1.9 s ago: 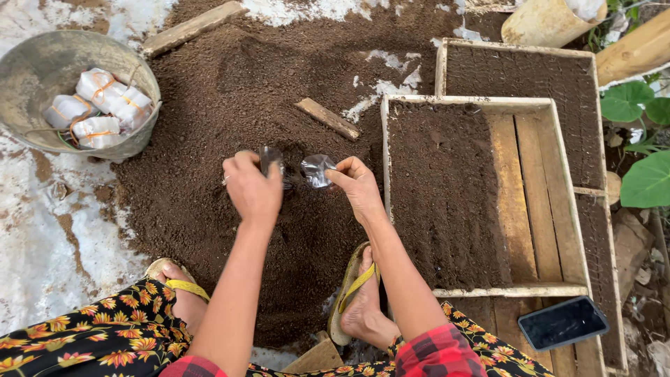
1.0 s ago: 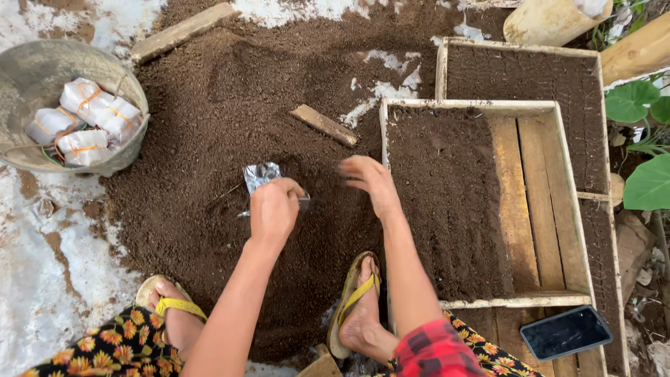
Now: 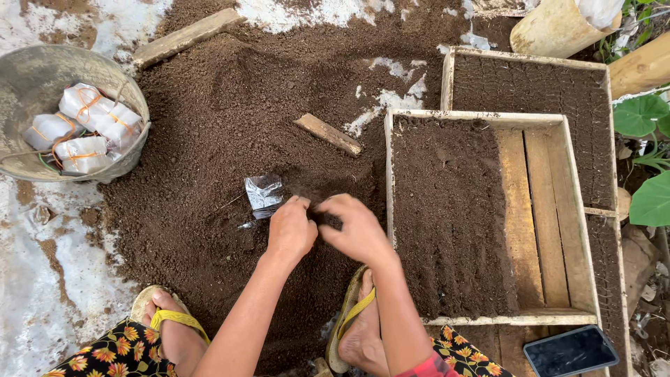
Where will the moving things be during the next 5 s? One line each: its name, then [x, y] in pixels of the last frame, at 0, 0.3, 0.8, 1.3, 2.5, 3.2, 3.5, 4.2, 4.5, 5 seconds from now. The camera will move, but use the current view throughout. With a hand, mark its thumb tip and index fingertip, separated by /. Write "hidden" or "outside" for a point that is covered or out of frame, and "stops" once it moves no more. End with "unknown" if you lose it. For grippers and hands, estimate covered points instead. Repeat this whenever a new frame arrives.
stack of small clear plastic bags: [265, 195] [265, 195] [265, 195] [265, 195] [230, 185] [267, 212] stops
small clear plastic seedling bag: [317, 215] [310, 205] [307, 201] [307, 207] [507, 300] hidden hidden hidden hidden hidden
small clear plastic seedling bag: hidden hidden hidden hidden hidden [334, 236] [333, 224] [331, 232] [333, 218] [327, 224]
left hand: [310, 220]/[307, 202] [293, 201]/[293, 206] [302, 207]/[300, 202] [301, 206]/[297, 206] [237, 196]/[230, 201] [325, 239]/[328, 239] [338, 238]/[329, 238] [323, 229]/[320, 223] [337, 225]/[323, 214] [316, 220]/[327, 224]
right hand: [320, 221]/[316, 210] [318, 209]/[318, 200] [349, 178]/[336, 172] [321, 192]/[326, 176] [513, 302]/[506, 290] [340, 224]/[334, 227] [341, 226]/[342, 224] [346, 244]/[342, 243] [347, 237]/[348, 234] [345, 205]/[341, 205]

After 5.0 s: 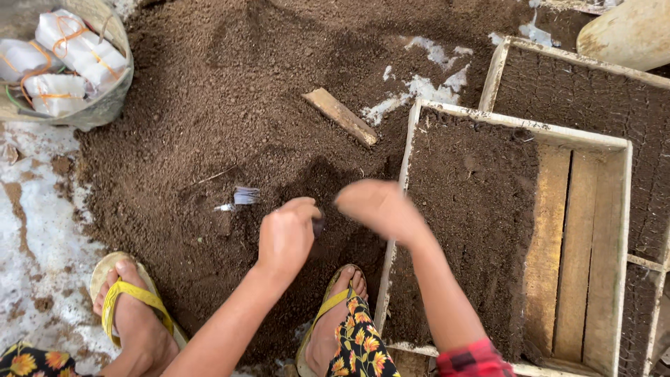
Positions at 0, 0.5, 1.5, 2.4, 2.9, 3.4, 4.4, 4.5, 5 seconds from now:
small clear plastic seedling bag: [317, 221] [323, 219] [304, 222] [314, 212] [386, 275] [519, 338] hidden hidden hidden
left hand: [305, 214]/[317, 220] [321, 230]/[326, 222] [290, 215]/[287, 228] [301, 219]/[298, 224] [363, 261]/[357, 255] [243, 193]/[243, 185] [250, 204]/[246, 177] stops
right hand: [340, 204]/[337, 202] [366, 167]/[349, 163] [333, 205]/[337, 198] [323, 210]/[319, 193] [393, 287]/[390, 260] [524, 347]/[518, 327] [259, 204]/[269, 193] [262, 201]/[263, 189] [276, 200]/[283, 198]

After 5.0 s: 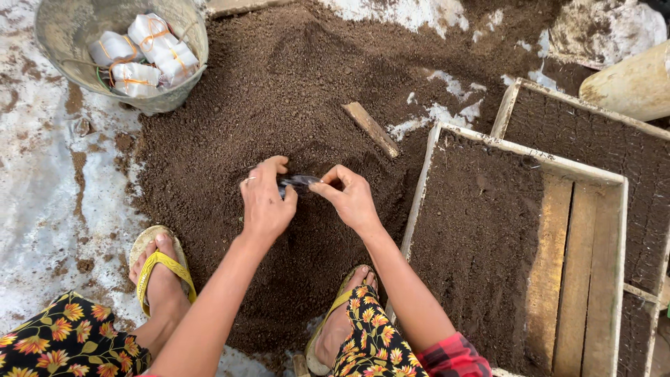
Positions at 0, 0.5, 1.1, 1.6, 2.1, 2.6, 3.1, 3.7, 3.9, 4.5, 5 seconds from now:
stack of small clear plastic bags: [285, 188] [287, 187] [287, 187] [287, 187] [287, 187] [287, 187] [287, 187] [287, 187] [287, 187] [272, 184] [293, 188]
small clear plastic seedling bag: [300, 181] [315, 197] [333, 224] [343, 231] [349, 227] [340, 210] [339, 211] [360, 231] [399, 253] [519, 347] hidden
left hand: [288, 188]/[288, 164] [313, 193]/[310, 206] [321, 216]/[334, 220] [342, 241]/[339, 227] [340, 229]/[346, 215] [327, 206]/[323, 213] [331, 218]/[324, 204] [352, 233]/[347, 232] [376, 238]/[370, 229] [278, 182]/[286, 170] [293, 184]/[296, 178]
right hand: [314, 185]/[320, 184] [332, 215]/[322, 207] [356, 213]/[369, 212] [393, 181]/[378, 173] [348, 237]/[347, 222] [356, 190]/[356, 190] [352, 225]/[347, 206] [361, 247]/[359, 216] [412, 270]/[409, 246] [522, 344]/[519, 329] [302, 198]/[312, 175]

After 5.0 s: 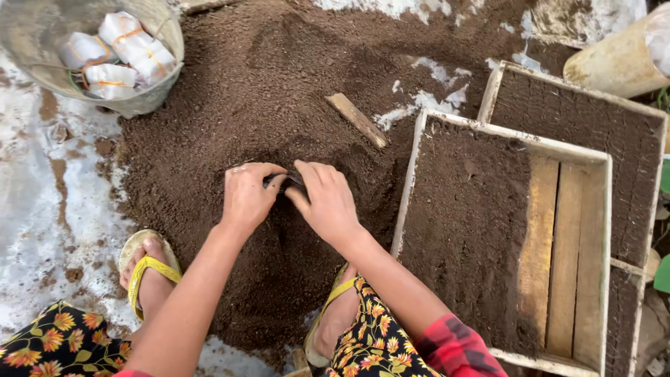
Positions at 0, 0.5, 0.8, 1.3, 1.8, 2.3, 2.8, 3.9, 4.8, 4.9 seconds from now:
stack of small clear plastic bags: [283, 183] [278, 185] [274, 186] [274, 186] [274, 186] [274, 186] [274, 186] [274, 186] [274, 186] [258, 187]
small clear plastic seedling bag: [294, 181] [296, 180] [315, 190] [331, 214] [336, 203] [339, 213] [343, 213] [335, 199] [551, 305] [529, 317]
left hand: [283, 179]/[285, 173] [295, 194]/[294, 193] [299, 194]/[301, 209] [316, 209]/[321, 207] [318, 204]/[334, 208] [338, 225]/[332, 207] [330, 220]/[335, 204] [321, 204]/[315, 197] [290, 178]/[286, 165] [271, 180]/[266, 172]
right hand: [292, 193]/[301, 170] [303, 195]/[307, 194] [318, 212]/[313, 204] [335, 230]/[333, 223] [352, 162]/[360, 163] [394, 159]/[369, 152] [339, 222]/[336, 213] [343, 190]/[345, 169] [536, 311]/[539, 293] [528, 322]/[523, 304]

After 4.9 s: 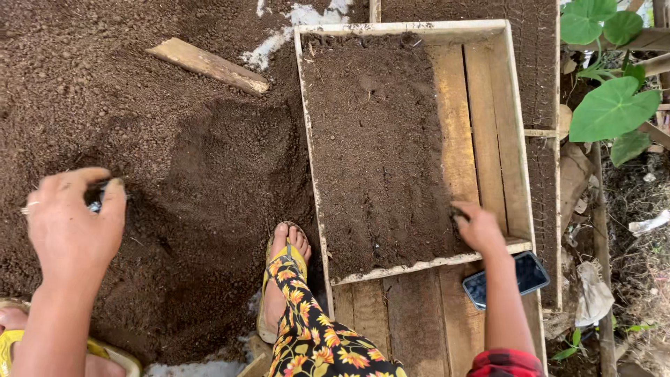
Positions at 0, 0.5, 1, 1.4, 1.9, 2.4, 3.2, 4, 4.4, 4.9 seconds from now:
stack of small clear plastic bags: [95, 199] [121, 188] [110, 195] [119, 194] [117, 193] stops
small clear plastic seedling bag: hidden hidden [138, 177] [125, 176] [152, 183] [194, 194] [214, 200] [204, 192] [206, 195] [214, 199]
left hand: [114, 184]/[102, 175] [116, 183]/[122, 181] [108, 184]/[97, 159] [121, 187]/[104, 155] [145, 180]/[147, 196] [172, 194]/[188, 194] [222, 214]/[208, 192] [185, 194]/[185, 206] [197, 210]/[191, 190] [212, 202]/[200, 202]
right hand: [462, 218]/[455, 202] [372, 188]/[373, 172] [159, 183]/[154, 165] [139, 179]/[151, 175] [166, 196]/[165, 193] [204, 169]/[199, 167] [224, 136]/[211, 140] [233, 167]/[230, 179] [222, 199]/[206, 187] [224, 209]/[211, 192]

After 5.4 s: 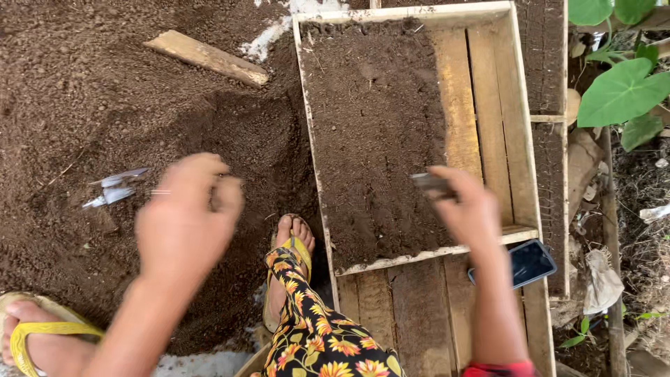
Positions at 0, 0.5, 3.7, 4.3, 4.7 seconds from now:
stack of small clear plastic bags: [117, 187] [117, 187] [117, 187] [144, 182] [121, 183]
small clear plastic seedling bag: [432, 184] [457, 201] hidden hidden hidden
left hand: [231, 186]/[222, 169] [136, 164]/[129, 156] [110, 247]/[55, 178] [156, 198]/[148, 161] [148, 192]/[132, 157]
right hand: [427, 197]/[423, 173] [456, 200]/[452, 195] [212, 259]/[223, 202] [232, 167]/[234, 151] [140, 181]/[139, 159]

